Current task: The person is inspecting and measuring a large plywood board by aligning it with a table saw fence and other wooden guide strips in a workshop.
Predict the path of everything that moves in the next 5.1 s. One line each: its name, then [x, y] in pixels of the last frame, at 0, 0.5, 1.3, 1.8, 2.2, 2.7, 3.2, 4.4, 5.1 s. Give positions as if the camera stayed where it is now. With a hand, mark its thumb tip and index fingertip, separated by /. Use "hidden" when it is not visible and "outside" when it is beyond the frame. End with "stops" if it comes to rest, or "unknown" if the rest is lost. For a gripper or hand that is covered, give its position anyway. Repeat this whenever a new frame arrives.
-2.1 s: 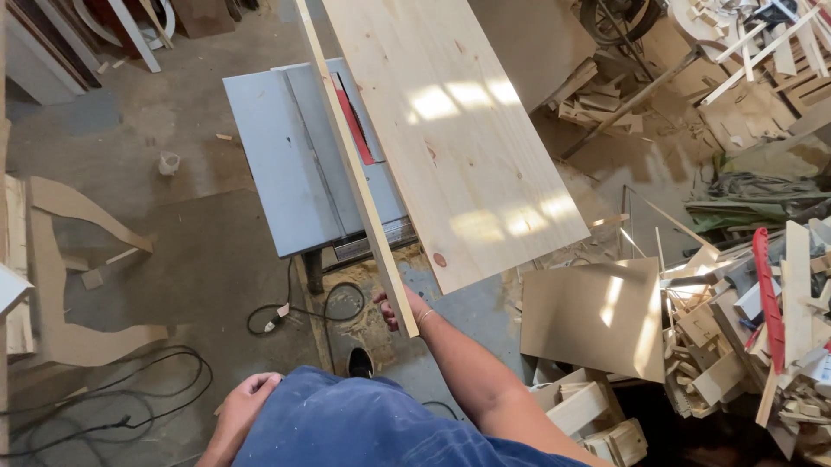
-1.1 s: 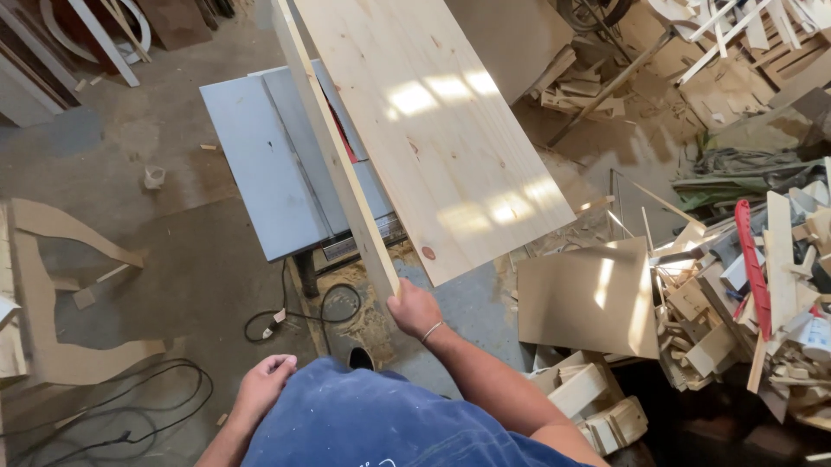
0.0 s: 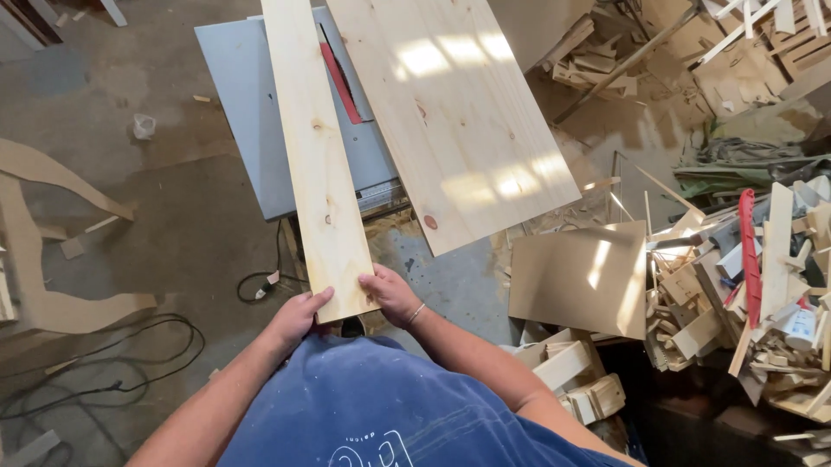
long narrow pine plank: [317, 145] [315, 150] [317, 149] [335, 136] [328, 136] [345, 172] [406, 213] [397, 235] [410, 232]
left hand: [332, 291]/[335, 300] [335, 294]/[339, 305] [341, 303]/[343, 315] [353, 278]/[350, 286] [310, 179]/[328, 195] [324, 171]/[338, 165] [379, 225]/[380, 219] [419, 254]/[418, 262] [412, 258]/[412, 264]
right hand: [359, 276]/[358, 276] [354, 276]/[354, 272] [361, 283]/[358, 277] [387, 274]/[401, 276] [445, 303]/[453, 300] [531, 240]/[526, 238] [573, 176]/[565, 178] [570, 180]/[569, 179] [456, 235]/[456, 218]

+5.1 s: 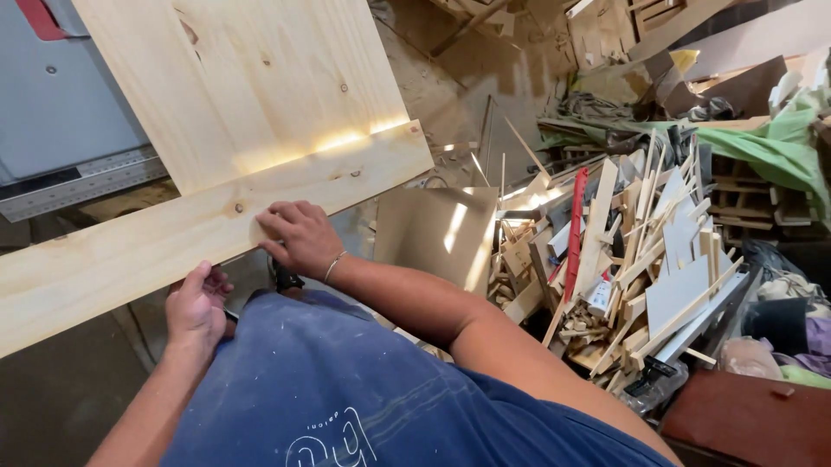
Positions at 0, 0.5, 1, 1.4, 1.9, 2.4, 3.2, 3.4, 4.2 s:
long narrow pine plank: [188, 233] [183, 237] [171, 254] [163, 251] [167, 246] [163, 242] [162, 244] [170, 237] [167, 236]
right hand: [256, 243]/[258, 217] [418, 164]/[431, 162] [429, 160]/[431, 160] [397, 169]/[404, 162] [245, 279]/[230, 269] [237, 261]/[238, 272] [235, 274]/[258, 287] [239, 274]/[254, 285] [432, 166]/[431, 165]

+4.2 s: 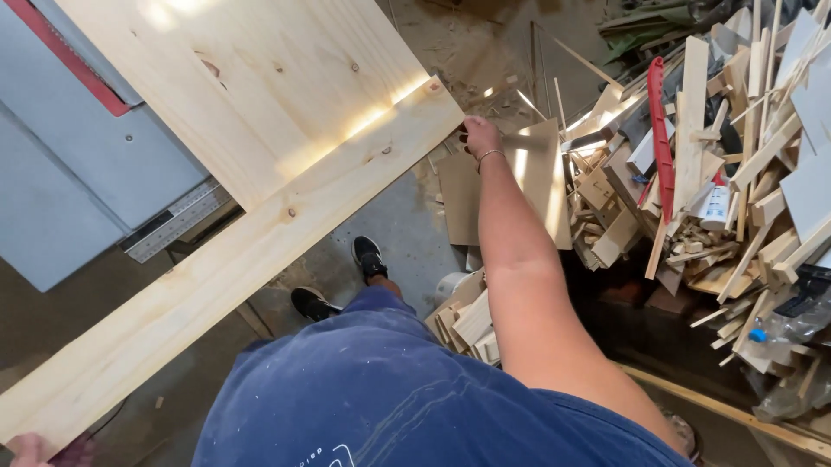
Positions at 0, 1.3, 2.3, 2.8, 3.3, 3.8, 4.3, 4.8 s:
long narrow pine plank: [243, 253] [257, 242] [271, 233] [366, 152] [408, 119] [431, 60] [332, 99] [295, 123]
right hand: [457, 120]/[458, 119] [289, 273]/[291, 249] [266, 269]/[264, 284] [393, 152]/[388, 172] [430, 121]/[428, 135] [503, 18]/[478, 1] outside [340, 70]/[321, 92]

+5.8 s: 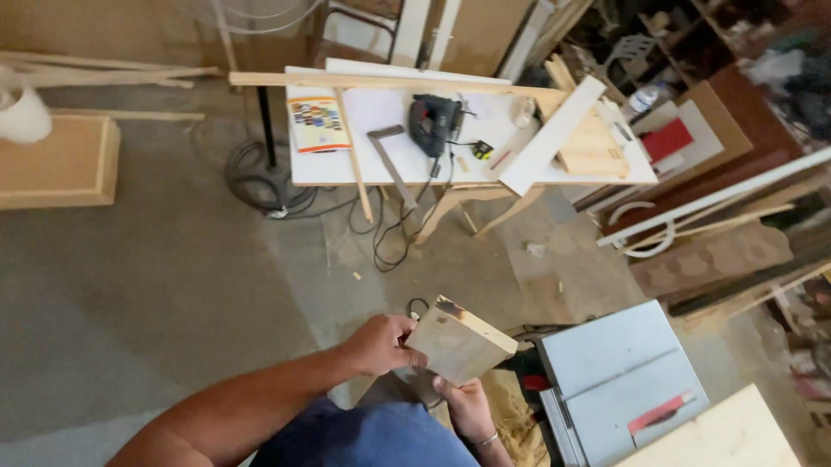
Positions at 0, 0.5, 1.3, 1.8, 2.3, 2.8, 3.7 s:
long narrow pine plank: [441, 357] [346, 269] [132, 111] outside outside outside outside
left hand: [429, 362]/[423, 349] [327, 276]/[312, 276] [113, 104]/[99, 97] outside outside outside outside
right hand: [437, 379]/[432, 367] [349, 267]/[344, 252] [87, 81]/[92, 70] outside outside outside outside

